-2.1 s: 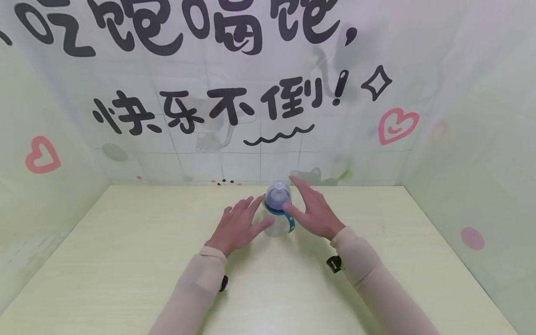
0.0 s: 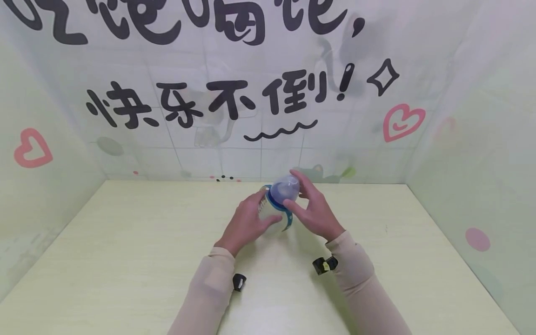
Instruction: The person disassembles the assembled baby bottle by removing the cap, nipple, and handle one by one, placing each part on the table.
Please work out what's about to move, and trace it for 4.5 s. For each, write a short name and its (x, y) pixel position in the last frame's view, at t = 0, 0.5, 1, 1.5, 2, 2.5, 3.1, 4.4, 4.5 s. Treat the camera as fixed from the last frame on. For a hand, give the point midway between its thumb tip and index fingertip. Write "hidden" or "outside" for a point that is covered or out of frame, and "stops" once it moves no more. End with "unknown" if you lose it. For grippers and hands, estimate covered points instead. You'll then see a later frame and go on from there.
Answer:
clear baby bottle body: (272, 213) (271, 213) (271, 212) (269, 211) (266, 209) (262, 206) stops
translucent bottle cap: (286, 189) (286, 188) (287, 186) (295, 180) (308, 175) (300, 192) (295, 207) (292, 215) (292, 215)
nipple with dark blue collar: (282, 195) (282, 193) (280, 194) (278, 192) (274, 191) stops
blue and yellow handle ring: (279, 205) (279, 204) (278, 204) (276, 204) (272, 202) stops
left hand: (270, 205) (269, 203) (268, 204) (266, 203) (260, 200) stops
right hand: (279, 186) (280, 185) (281, 184) (288, 178) (301, 174) (290, 189) (284, 205) (282, 213) (282, 214)

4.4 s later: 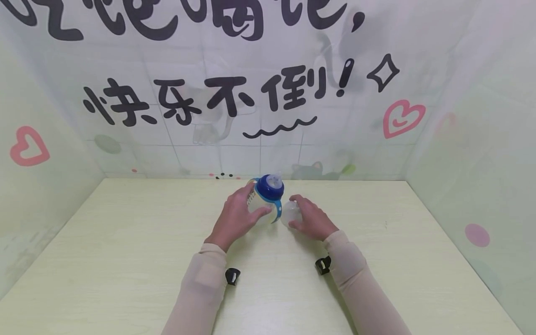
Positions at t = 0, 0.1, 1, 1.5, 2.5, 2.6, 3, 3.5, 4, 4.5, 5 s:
nipple with dark blue collar: (271, 185) (271, 185) (271, 186) (274, 188) (279, 190) stops
left hand: (256, 195) (256, 195) (257, 195) (260, 197) (263, 200) stops
right hand: (282, 211) (282, 211) (283, 193) (283, 180) (277, 183) (276, 183) (272, 188) (272, 190) (272, 189) (274, 186) (273, 190)

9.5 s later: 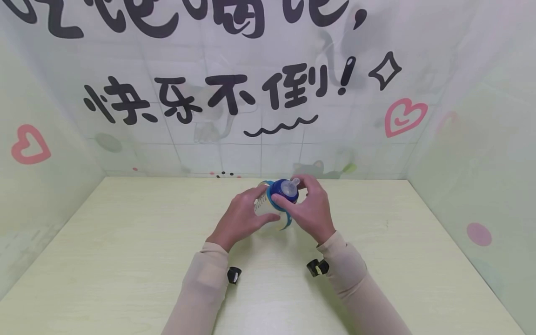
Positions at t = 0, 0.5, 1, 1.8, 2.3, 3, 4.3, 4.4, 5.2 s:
nipple with dark blue collar: (286, 191) (284, 192) (286, 190) (288, 188) (290, 186) (294, 184) (311, 184) (312, 186) (313, 195)
right hand: (275, 189) (274, 190) (275, 189) (276, 186) (279, 185) (282, 183) (300, 182) (300, 184) (303, 193)

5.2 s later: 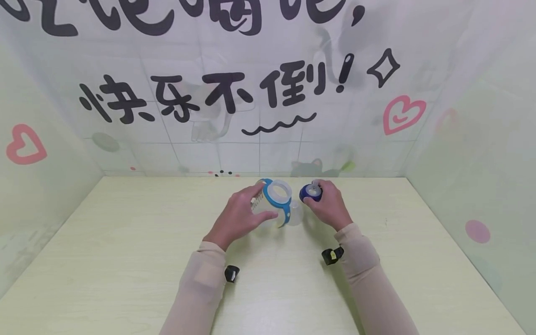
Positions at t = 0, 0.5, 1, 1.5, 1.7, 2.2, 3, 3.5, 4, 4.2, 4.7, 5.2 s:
nipple with dark blue collar: (312, 194) (312, 198) (312, 203) stops
right hand: (302, 191) (302, 198) (303, 203) (303, 206) (303, 206) (302, 196) (286, 177) (281, 182) (277, 185) stops

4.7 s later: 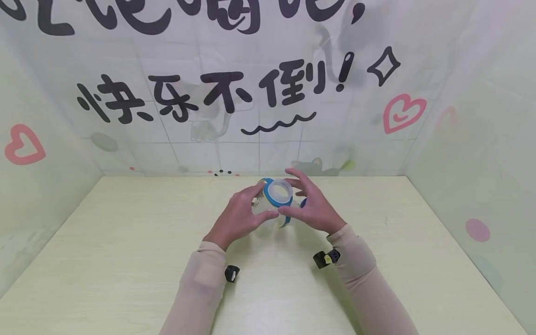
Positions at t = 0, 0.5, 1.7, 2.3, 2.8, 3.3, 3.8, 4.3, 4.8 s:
blue and yellow handle ring: (279, 195) (280, 193) (293, 183) (304, 181) (309, 185) (314, 187) (317, 191) (318, 193) (319, 195)
right hand: (274, 189) (276, 188) (293, 178) (302, 177) (307, 179) (310, 182) (312, 185) (315, 188) (316, 190)

